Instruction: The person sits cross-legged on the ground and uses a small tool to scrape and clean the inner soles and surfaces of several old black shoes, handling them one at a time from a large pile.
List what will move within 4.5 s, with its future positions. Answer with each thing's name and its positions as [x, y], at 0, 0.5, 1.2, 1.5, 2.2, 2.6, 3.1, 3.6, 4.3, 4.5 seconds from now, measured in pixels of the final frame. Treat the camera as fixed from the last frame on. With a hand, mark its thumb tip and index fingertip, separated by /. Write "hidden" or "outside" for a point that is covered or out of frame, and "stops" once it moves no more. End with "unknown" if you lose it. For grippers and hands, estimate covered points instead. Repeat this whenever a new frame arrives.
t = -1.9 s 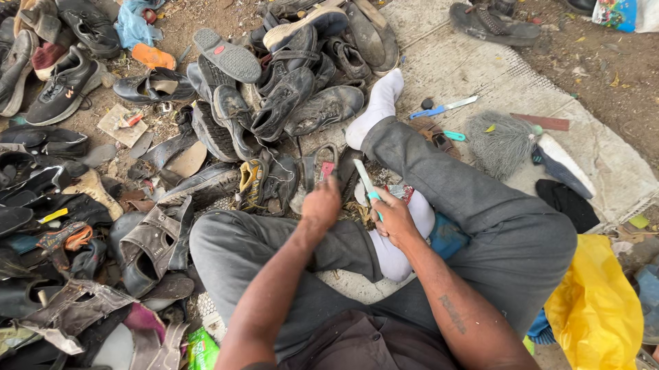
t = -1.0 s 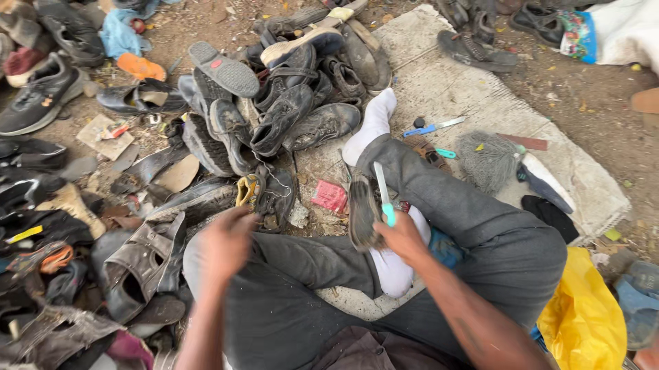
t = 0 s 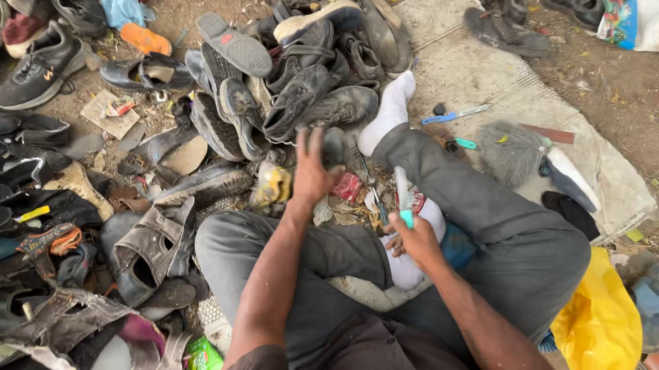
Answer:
knife with teal handle: [404, 201] [391, 196] [370, 175] [377, 182] [350, 179] [356, 190] [360, 187] [364, 203] [370, 216] [369, 201]
small dusty black shoe: [332, 149] [332, 156] [313, 157] [339, 165] [338, 163] [337, 163] [345, 158] [348, 161] [356, 164] [354, 165]
left hand: [340, 170]/[317, 133] [336, 190]/[332, 185] [323, 188]/[323, 187] [335, 195]/[336, 199] [342, 188]/[345, 181] [343, 184]/[344, 181] [350, 183]/[348, 182] [355, 180]/[351, 178] [359, 177]/[359, 176] [352, 175]/[354, 175]
right hand: [394, 216]/[390, 223] [390, 208]/[388, 217] [374, 187]/[378, 186] [382, 196]/[381, 199] [358, 188]/[362, 185] [364, 201]/[365, 200] [367, 195]/[367, 204] [368, 210]/[370, 220] [367, 226]/[370, 225] [366, 212]/[369, 211]

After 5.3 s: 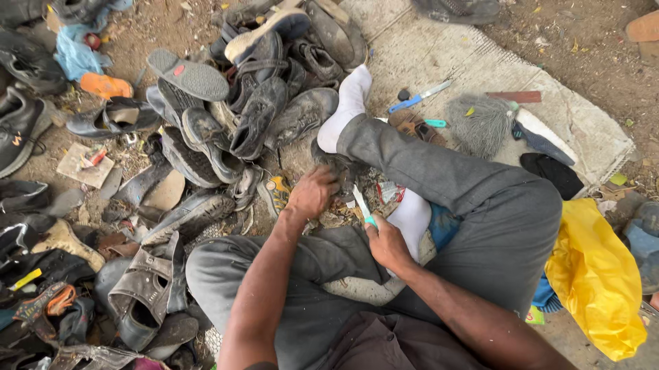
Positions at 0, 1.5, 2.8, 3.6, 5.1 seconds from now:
knife with teal handle: [364, 208] [333, 194] [334, 217] [362, 209] hidden
small dusty black shoe: [335, 164] [322, 161] [317, 166] [332, 161] [316, 184]
left hand: [339, 198]/[340, 186] [308, 151]/[309, 161] [311, 155]/[307, 153] [353, 171]/[326, 167] [317, 188]/[306, 189]
right hand: [366, 223]/[369, 219] [344, 210]/[339, 196] [336, 226]/[335, 224] [366, 223]/[363, 222] [342, 181]/[341, 176]

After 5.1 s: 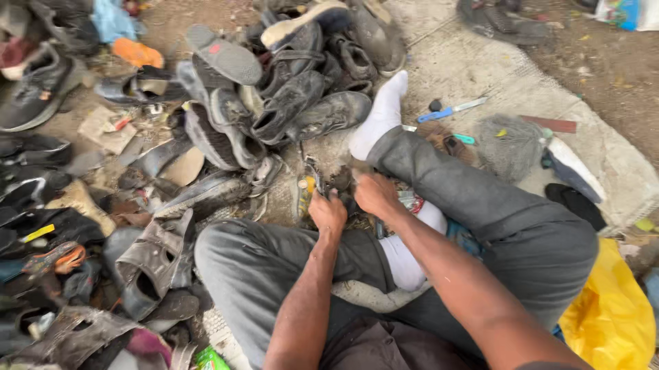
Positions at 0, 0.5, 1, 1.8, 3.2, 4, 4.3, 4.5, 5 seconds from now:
knife with teal handle: hidden hidden hidden [362, 216] [446, 135] [367, 192] [379, 184] [378, 180] [361, 177]
small dusty black shoe: [334, 185] [334, 201] [328, 222] [323, 163] hidden hidden hidden hidden hidden
small yellow and grey sandal: [305, 192] [305, 192] [305, 192] [305, 192] [296, 191] [338, 164] [347, 165] [348, 168] [338, 164]
left hand: [334, 189]/[322, 189] [330, 196]/[321, 199] [322, 224]/[315, 230] [337, 180]/[311, 170] [283, 195]/[278, 196] [339, 171]/[337, 173] [342, 179]/[339, 175] [354, 174]/[348, 173] [346, 173]/[344, 167]
right hand: [361, 187]/[361, 182] [370, 207]/[363, 198] [379, 233]/[375, 231] [371, 229]/[365, 208] [427, 158]/[428, 148] [375, 208]/[378, 212] [384, 198]/[389, 195] [383, 191]/[388, 188] [367, 189]/[369, 189]

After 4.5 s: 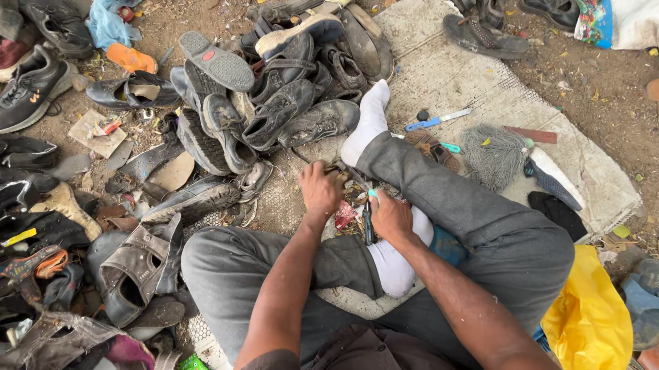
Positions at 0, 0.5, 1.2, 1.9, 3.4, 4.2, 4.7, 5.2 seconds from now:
knife with teal handle: [368, 188] [351, 185] [340, 197] [335, 213] [358, 217] [367, 222] [373, 225] [365, 216]
small yellow and grey sandal: [338, 175] [328, 173] [332, 175] [336, 180] [369, 183] [366, 171] [365, 171] [359, 174]
left hand: [345, 182]/[339, 180] [337, 181]/[334, 174] [333, 173]/[332, 176] [325, 170]/[326, 167] [364, 188]/[363, 190] [363, 172]/[363, 171] [356, 168]/[358, 166] [351, 169]/[355, 166]
right hand: [373, 199]/[378, 196] [356, 196]/[359, 197] [341, 205]/[345, 212] [337, 223]/[337, 224] [355, 223]/[352, 225] [362, 226]/[368, 219] [373, 252]/[379, 243] [361, 239]/[365, 230]

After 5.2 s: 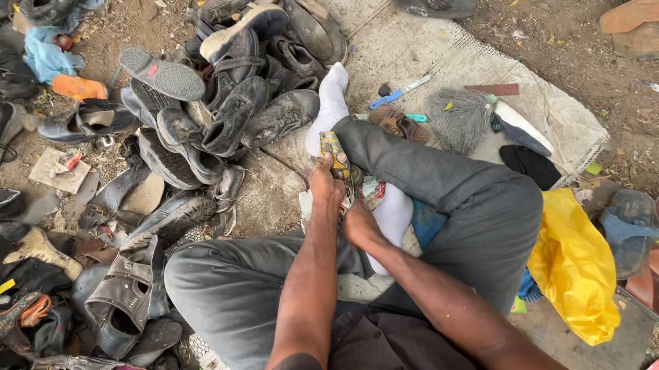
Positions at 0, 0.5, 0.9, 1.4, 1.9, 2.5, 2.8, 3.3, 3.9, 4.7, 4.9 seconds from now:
knife with teal handle: [351, 196] [353, 209] [348, 186] [336, 174] [331, 179] [322, 175] [317, 183] [316, 196] [330, 189] [338, 201] [341, 205]
small yellow and grey sandal: [335, 156] [355, 159] [339, 143] [336, 146] [327, 142] [307, 131] [297, 138] [279, 150] [281, 157] [288, 162] [272, 178]
left hand: [327, 153]/[330, 149] [347, 172]/[343, 155] [337, 177]/[334, 170] [315, 164]/[313, 158] [320, 166]/[314, 160] [310, 156]/[303, 166] [302, 157]/[303, 155] [282, 158]/[284, 156] [281, 160]/[283, 156] [270, 156]/[282, 151] [264, 171]/[269, 173]
right hand: [351, 220]/[354, 210] [352, 220]/[350, 215] [345, 194]/[351, 206] [341, 180]/[343, 177] [335, 180]/[336, 180] [326, 178]/[327, 177] [326, 191]/[328, 190] [322, 203]/[322, 201] [337, 195]/[334, 190] [333, 209]/[330, 206] [340, 229]/[336, 217]

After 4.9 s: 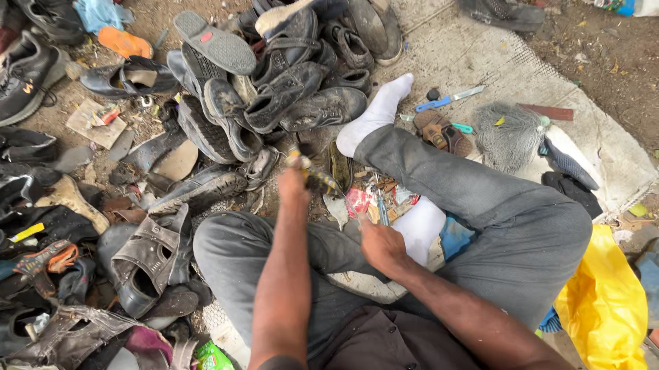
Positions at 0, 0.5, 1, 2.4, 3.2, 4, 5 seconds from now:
knife with teal handle: [368, 206] [373, 216] [347, 181] [357, 181] [331, 174] [359, 178] [348, 181]
small yellow and grey sandal: [303, 166] [292, 178] [294, 182] [291, 192] [293, 189] outside [69, 323]
left hand: [297, 158]/[300, 161] [344, 183]/[345, 171] [337, 196]/[335, 189] [329, 172]/[314, 160] [321, 175]/[317, 176] [118, 338]/[104, 356] [232, 175]/[233, 169]
right hand: [364, 230]/[361, 217] [378, 230]/[375, 213] [357, 195]/[353, 186] [366, 195]/[361, 176] [345, 184]/[334, 177] [370, 190]/[366, 176] [358, 191]/[353, 180]

